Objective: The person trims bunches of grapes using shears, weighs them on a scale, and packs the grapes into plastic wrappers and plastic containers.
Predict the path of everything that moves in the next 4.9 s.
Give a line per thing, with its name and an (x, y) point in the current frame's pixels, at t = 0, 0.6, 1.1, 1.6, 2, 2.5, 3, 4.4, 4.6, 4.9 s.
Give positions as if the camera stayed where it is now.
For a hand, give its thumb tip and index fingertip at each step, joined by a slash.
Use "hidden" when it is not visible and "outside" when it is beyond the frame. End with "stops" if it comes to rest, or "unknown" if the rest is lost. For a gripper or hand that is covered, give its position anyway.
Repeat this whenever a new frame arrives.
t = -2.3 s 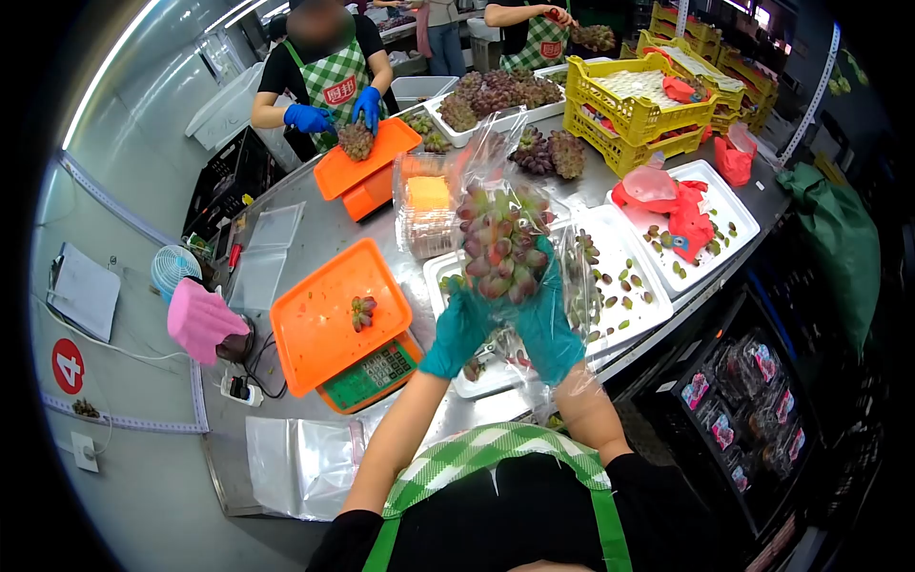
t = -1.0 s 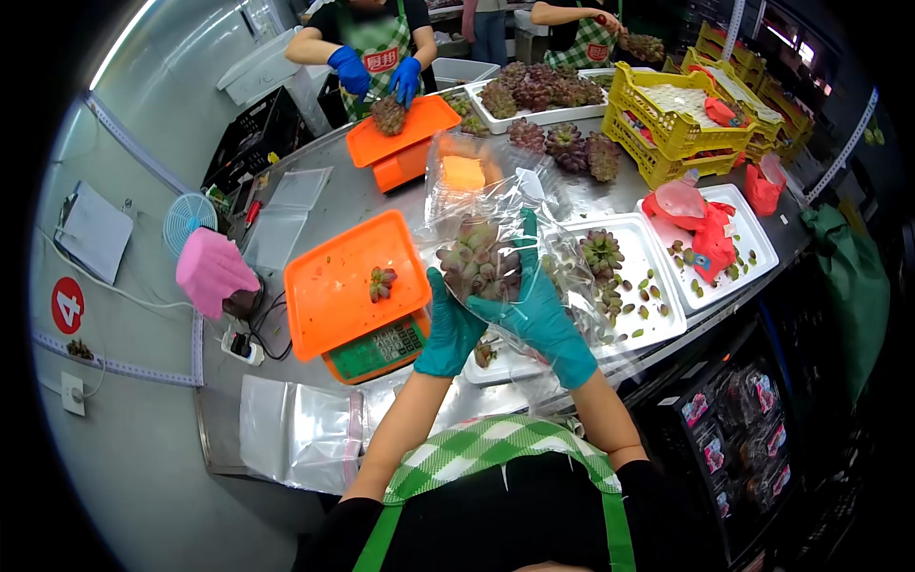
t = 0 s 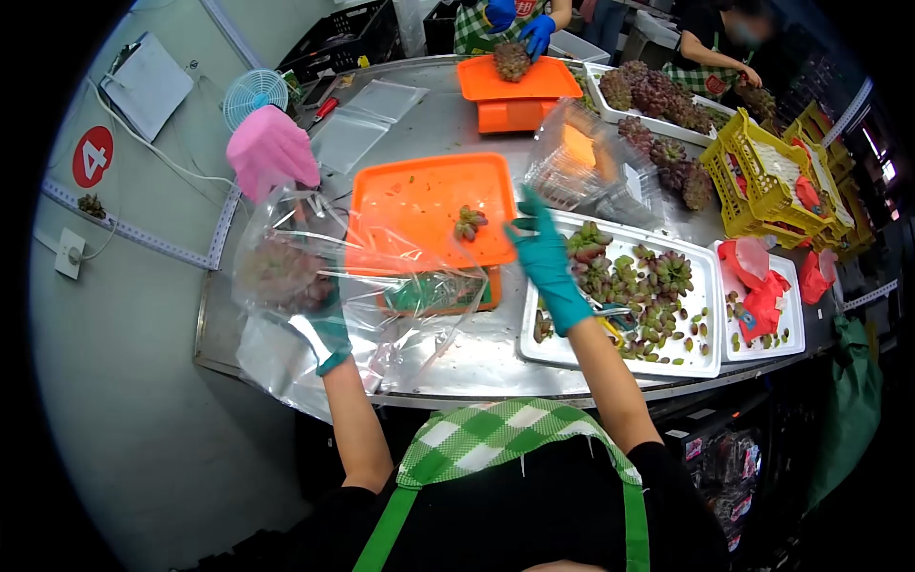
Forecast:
large red-green grape bunch: (283, 275) (305, 254) (430, 254) hidden hidden hidden hidden (489, 200) (512, 203) (555, 268)
clear plastic bag: (336, 289) (347, 250) (468, 252) (471, 261) (488, 260) (509, 259) (494, 285) (586, 214) (560, 196) (565, 255)
small grape cluster: (469, 223) (520, 203) (485, 223) (473, 230) hidden hidden hidden hidden hidden hidden
left hand: (282, 294)/(293, 269) (271, 293)/(287, 249) (374, 266)/(402, 236) unknown
right hand: (507, 228)/(524, 191) (524, 195)/(506, 180) (477, 245)/(486, 190) (473, 269)/(477, 204) (624, 348)/(619, 308) (504, 305)/(548, 199) (477, 356)/(444, 331) (715, 214)/(717, 143) (648, 130)/(650, 92) (599, 218)/(550, 200)

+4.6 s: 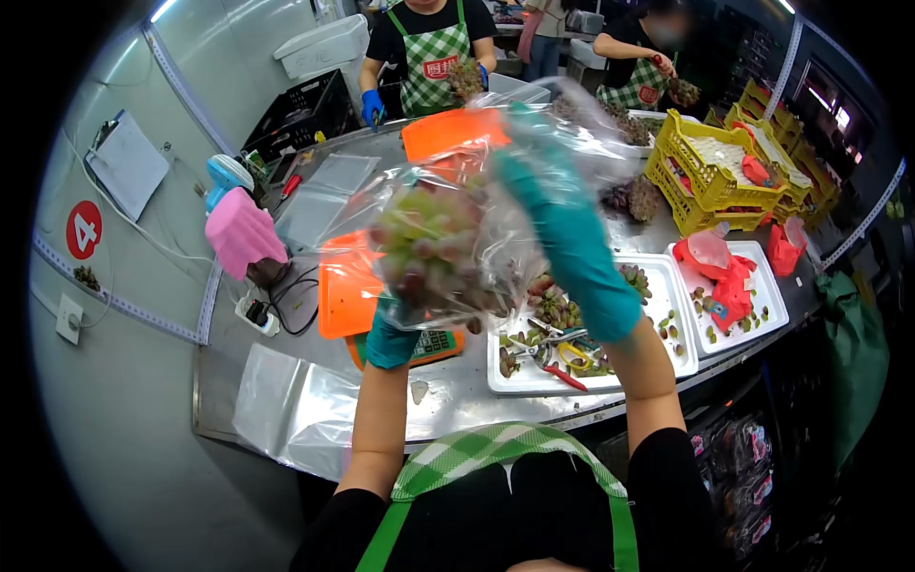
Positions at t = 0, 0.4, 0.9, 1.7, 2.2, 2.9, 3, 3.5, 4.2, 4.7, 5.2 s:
large red-green grape bunch: (432, 250) (484, 299) (481, 354) hidden hidden hidden hidden (329, 275) (382, 259) (382, 259) (383, 275)
clear plastic bag: (457, 236) (492, 284) (483, 349) hidden hidden hidden hidden (325, 268) (383, 250) (380, 248) (382, 265)
clear clamshell container with label: (540, 196) (540, 196) (540, 196) (542, 193) (545, 196) (463, 117) (402, 167) (385, 239) stops
left hand: (392, 277)/(409, 243) (486, 269)/(446, 232) unknown
right hand: (496, 163)/(512, 128) (516, 247)/(473, 242) (493, 323)/(466, 325) (490, 173)/(499, 177) (493, 184)/(497, 191) (460, 195)/(454, 189) (431, 243)/(423, 238) (389, 276)/(388, 237) (393, 298)/(405, 275) (401, 234)/(406, 206) (393, 249)/(401, 232)

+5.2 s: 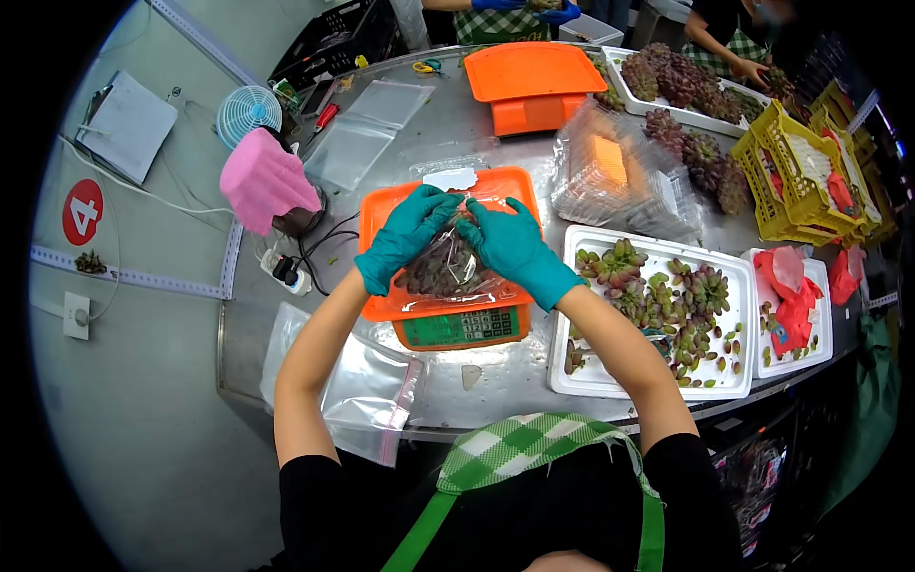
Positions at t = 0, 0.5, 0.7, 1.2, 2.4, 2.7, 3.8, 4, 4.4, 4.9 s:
large red-green grape bunch: (446, 262) (443, 260) (443, 260) (443, 260) (445, 268) (448, 260) (448, 260) (448, 260) (449, 258) (553, 327)
clear plastic bag: (449, 257) (441, 256) (441, 256) (441, 256) (445, 267) (448, 259) (448, 259) (448, 259) (449, 257) (554, 325)
clear clamshell container with label: (452, 226) (447, 226) (446, 228) (433, 256) (446, 260) (448, 252) (448, 252) (448, 252) (450, 251) (554, 324)
left hand: (447, 209)/(457, 199) (397, 218)/(404, 199) (355, 264)/(347, 249) (347, 287)/(396, 299) (393, 299)/(406, 305) (395, 309)/(409, 314) (394, 302)/(413, 311) (396, 302)/(415, 313) (404, 310)/(415, 316) (483, 383)/(489, 368)
right hand: (461, 227)/(470, 202) (478, 157)/(495, 151) (497, 134)/(491, 156) (482, 254)/(457, 224) (512, 286)/(513, 287) (525, 276)/(526, 268) (521, 258)/(525, 248) (517, 266)/(516, 265) (519, 263)/(517, 263) (602, 365)/(605, 361)

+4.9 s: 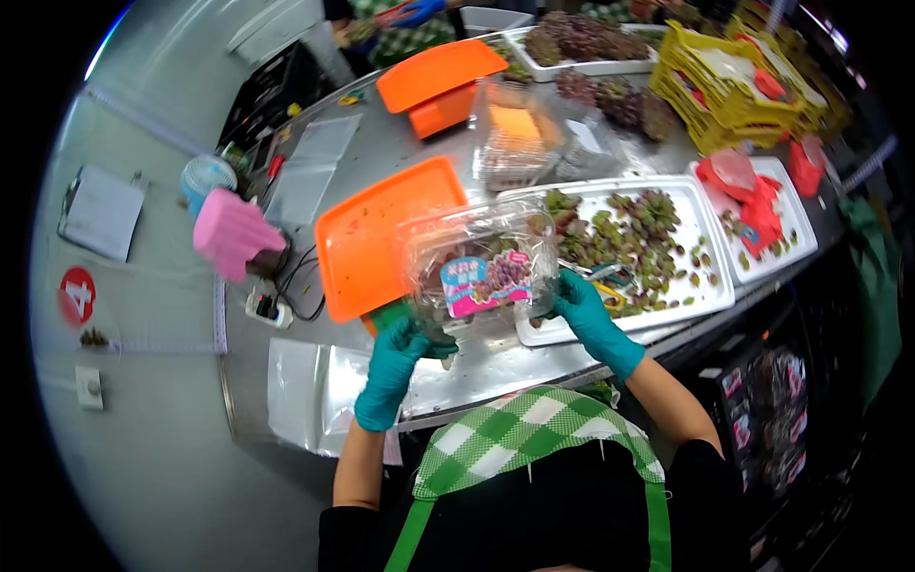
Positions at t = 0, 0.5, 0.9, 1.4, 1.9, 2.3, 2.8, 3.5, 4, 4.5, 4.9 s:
large red-green grape bunch: (480, 269) (662, 378) (741, 430) (757, 397) (741, 394) hidden hidden hidden hidden hidden hidden
clear plastic bag: (480, 267) (663, 377) (742, 429) (758, 397) (741, 393) hidden hidden hidden hidden hidden hidden
clear clamshell container with label: (480, 266) (664, 376) (744, 429) (760, 397) (742, 394) (767, 379) hidden hidden hidden hidden hidden
red paper grape wrapper: (769, 84) (769, 84) (769, 84) (769, 84) (769, 84) (769, 84) (769, 84) (779, 96) (774, 71) (708, 158) (638, 245)
dusky purple grape bunch: hidden hidden hidden hidden hidden hidden (799, 85) (787, 90) (780, 69) (715, 125) (638, 210)
left hand: (428, 334)/(435, 323) (590, 398)/(592, 397) (696, 426)/(694, 426) (708, 406)/(704, 407) (664, 381)/(662, 382) (649, 320)/(648, 325) (703, 186)/(702, 188) (712, 185)/(706, 190) (721, 192)/(717, 199) (658, 142)/(676, 146) (610, 225)/(611, 230)
right hand: (546, 296)/(547, 292) (686, 428)/(675, 415) (744, 467)/(736, 455) (762, 423)/(755, 422) (770, 387)/(768, 383) (788, 340)/(797, 343) (731, 131)/(739, 117) (761, 81)/(753, 65) (780, 72)/(783, 62) (744, 154)/(741, 128) (664, 277)/(679, 229)

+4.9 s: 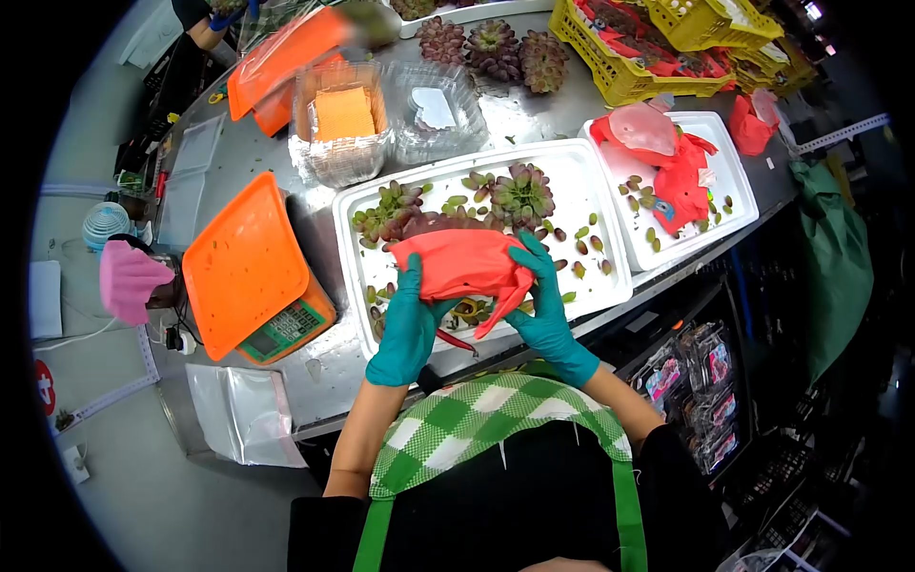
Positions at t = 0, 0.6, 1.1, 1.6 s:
red paper grape wrapper: (463, 267) (518, 256) (609, 245) (643, 150)
dusky purple grape bunch: (450, 232) (476, 266) (495, 229) (495, 229)
left hand: (414, 255)/(435, 246) (470, 215)/(461, 196) (582, 277)/(596, 238) (517, 296)/(524, 278)
right hand: (496, 309)/(514, 250) (567, 273)/(568, 260) (613, 247)/(640, 197) (639, 150)/(654, 134)

